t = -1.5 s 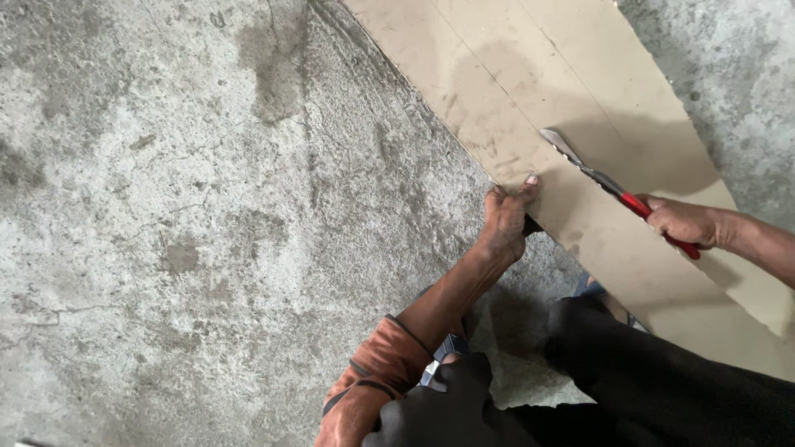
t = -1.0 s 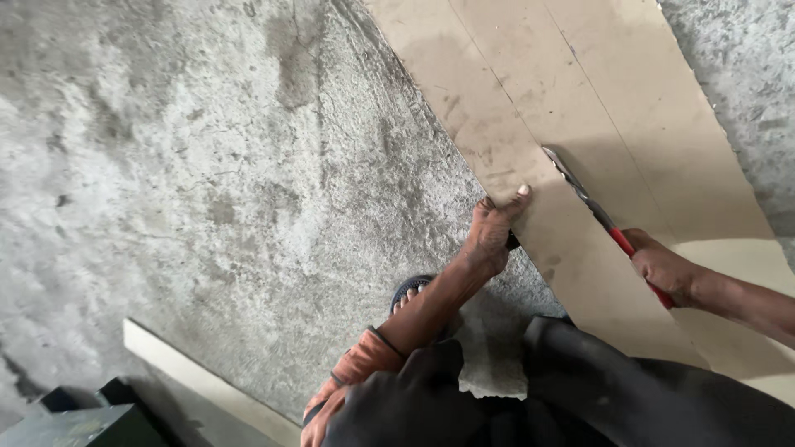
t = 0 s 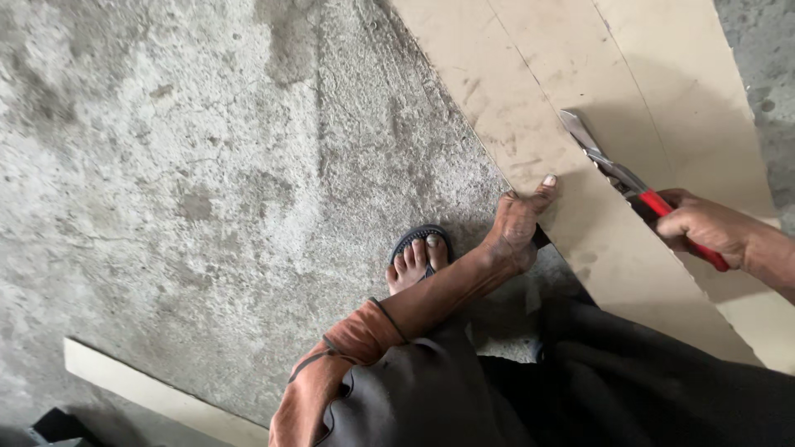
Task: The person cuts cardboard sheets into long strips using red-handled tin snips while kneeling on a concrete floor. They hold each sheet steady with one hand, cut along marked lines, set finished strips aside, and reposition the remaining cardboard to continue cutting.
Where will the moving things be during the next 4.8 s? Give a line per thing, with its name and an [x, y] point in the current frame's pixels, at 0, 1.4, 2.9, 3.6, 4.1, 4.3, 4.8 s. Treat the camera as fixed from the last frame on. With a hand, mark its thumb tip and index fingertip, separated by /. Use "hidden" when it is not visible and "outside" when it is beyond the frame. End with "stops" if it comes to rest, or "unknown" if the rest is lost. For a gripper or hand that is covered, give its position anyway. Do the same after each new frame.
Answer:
red-handled tin snips: [631, 184] [588, 156] [596, 137] [583, 125] [591, 123] [607, 138] [598, 163]
large marked cardboard sheet: [609, 149] [596, 155] [574, 99] [553, 89] [549, 81] [554, 80] [528, 103]
left hand: [552, 179]/[554, 179] [530, 144]/[538, 152] [540, 155]/[555, 171] [541, 155]/[555, 166] [499, 93]/[499, 89] [498, 99]/[496, 92] [469, 129]/[483, 129]
right hand: [648, 232]/[638, 219] [606, 214]/[591, 198] [632, 179]/[608, 164] [607, 170]/[576, 171] [616, 171]/[603, 167] [636, 189]/[609, 166] [618, 199]/[625, 206]

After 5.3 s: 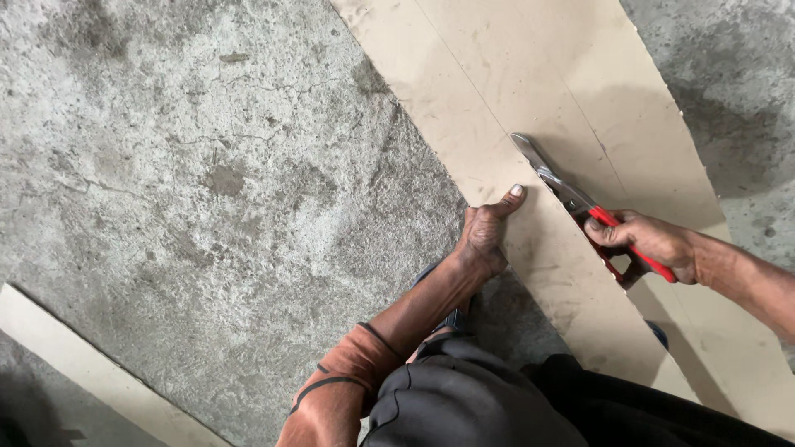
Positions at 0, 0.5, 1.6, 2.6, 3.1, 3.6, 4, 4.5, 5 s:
red-handled tin snips: [579, 202] [585, 206] [560, 196] [549, 187] [544, 184] [540, 184] [545, 181] [534, 170] [525, 177]
large marked cardboard sheet: [571, 155] [579, 161] [556, 149] [542, 144] [536, 141] stops
left hand: [523, 188]/[528, 192] [529, 192]/[523, 183] [517, 193]/[516, 188] [514, 197]/[517, 195] [511, 199]/[515, 197] [511, 199]/[513, 196] [513, 196]/[513, 191] [510, 195]/[510, 189] [500, 198]/[505, 195]
right hand: [585, 223]/[596, 245] [602, 234]/[609, 250] [568, 217]/[585, 239] [553, 204]/[576, 224] [542, 201]/[552, 218] [530, 201]/[560, 217] [541, 195]/[553, 211] [521, 181]/[538, 202] [516, 200]/[538, 210]

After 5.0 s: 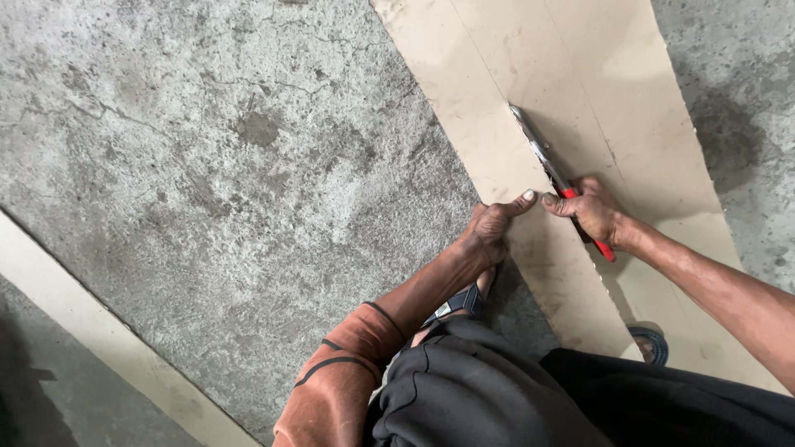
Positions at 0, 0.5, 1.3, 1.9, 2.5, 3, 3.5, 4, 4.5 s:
red-handled tin snips: [555, 178] [602, 186] [660, 290] outside [747, 323] [713, 343] [680, 362] [648, 380] [632, 373]
large marked cardboard sheet: [571, 143] [586, 128] [569, 174] outside [666, 6] [567, 42] [722, 95] [722, 178] [673, 232]
left hand: [532, 194]/[532, 193] [451, 148]/[443, 132] [671, 204]/[721, 172] outside outside [392, 131]/[370, 88] [577, 174]/[544, 183] [649, 254]/[649, 237] [685, 298]/[677, 287]
right hand: [543, 199]/[562, 213] [606, 213]/[622, 229] [718, 328]/[719, 323] [725, 315]/[729, 316] [681, 342]/[687, 335] unknown

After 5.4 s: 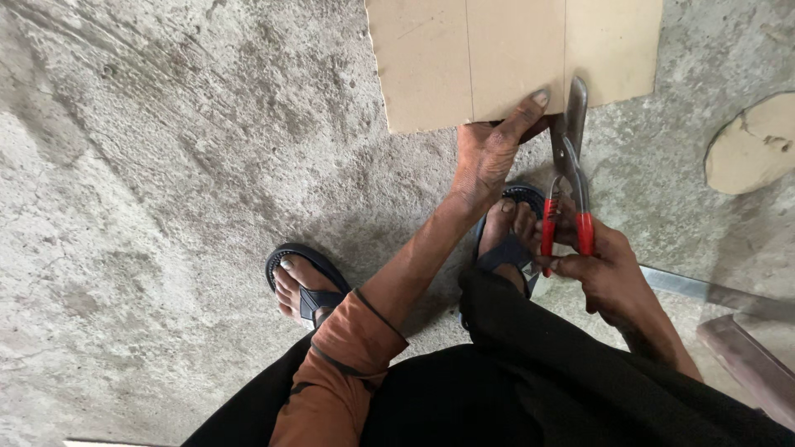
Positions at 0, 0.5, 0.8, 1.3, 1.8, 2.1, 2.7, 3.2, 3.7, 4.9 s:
red-handled tin snips: [569, 180] [563, 177] [560, 179] [564, 177] [550, 161] [529, 158] [475, 161] [477, 144] [473, 151] [465, 148]
large marked cardboard sheet: [515, 52] [512, 61] [509, 57] [513, 47] [494, 28] [466, 30] [422, 42] [419, 50] [425, 52] [415, 13]
left hand: [540, 101]/[535, 88] [538, 99]/[532, 84] [536, 100]/[532, 88] [545, 92]/[538, 84] [521, 70]/[517, 85] [491, 69]/[494, 82] [445, 61]/[449, 68] [440, 61]/[449, 65] [448, 72]/[454, 83] [437, 79]/[441, 87]
right hand: [563, 271]/[546, 221] [557, 270]/[536, 219] [554, 273]/[527, 224] [536, 248]/[540, 229] [541, 245]/[520, 209] [525, 240]/[503, 201] [455, 256]/[437, 205] [477, 249]/[461, 191] [453, 230]/[444, 209] [452, 221]/[441, 197]

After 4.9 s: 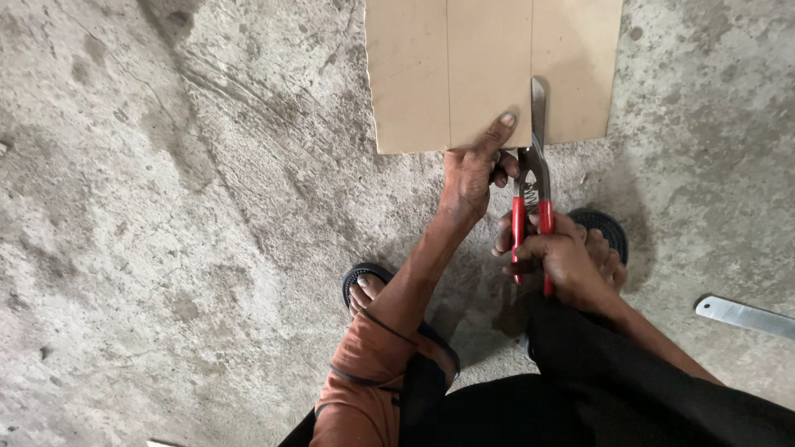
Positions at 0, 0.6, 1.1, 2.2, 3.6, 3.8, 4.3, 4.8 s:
red-handled tin snips: [533, 180] [513, 156] [500, 160] [503, 174] [507, 170] [502, 174] [517, 181] [526, 176]
large marked cardboard sheet: [491, 65] [473, 25] outside [475, 23] [444, 16] [448, 5] [457, 48] [455, 40]
left hand: [509, 118]/[511, 125] [484, 114]/[485, 122] [482, 119]/[481, 130] [481, 135]/[484, 139] [351, 198]/[385, 123] [442, 152]/[476, 84] [481, 164]/[487, 114] [519, 154]/[496, 112]
right hand: [520, 249]/[509, 226] [508, 228]/[490, 196] [481, 214]/[473, 203] [474, 240]/[471, 234] [498, 236]/[480, 223] [492, 242]/[472, 222] [512, 250]/[486, 223] [498, 230]/[500, 230]

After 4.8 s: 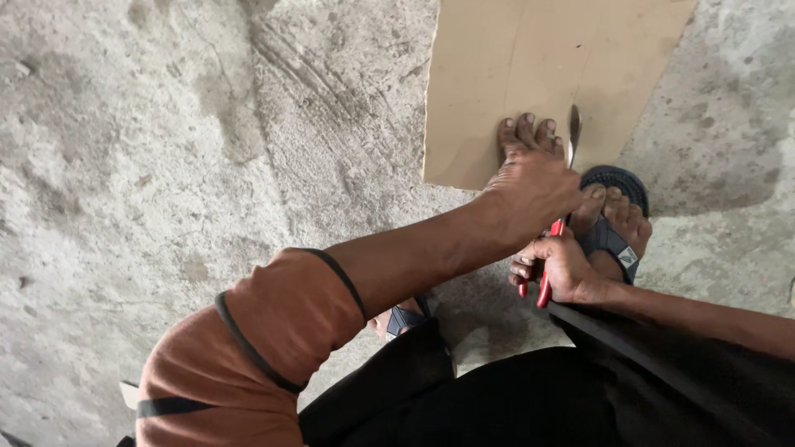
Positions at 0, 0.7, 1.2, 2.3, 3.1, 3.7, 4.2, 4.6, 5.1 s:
red-handled tin snips: [562, 211] [568, 193] [522, 192] [632, 197] [700, 125] [674, 67] [717, 36] [715, 71] [720, 60]
large marked cardboard sheet: [547, 81] [572, 8] outside [527, 48] outside stops
left hand: [571, 197]/[558, 151] [526, 202]/[542, 188] [512, 243]/[533, 167] [483, 178]/[525, 152] [685, 162]/[693, 150] [701, 108]/[707, 88] [711, 93]/[698, 77] [712, 110]/[703, 82] [727, 96]/[695, 32]
right hand: [523, 254]/[525, 255] [540, 240]/[517, 235] [487, 239]/[475, 231] [620, 286]/[571, 231] [693, 256]/[625, 199] [744, 172]/[735, 148] [794, 179]/[793, 163] [747, 217]/[760, 195] [729, 235]/[747, 203]

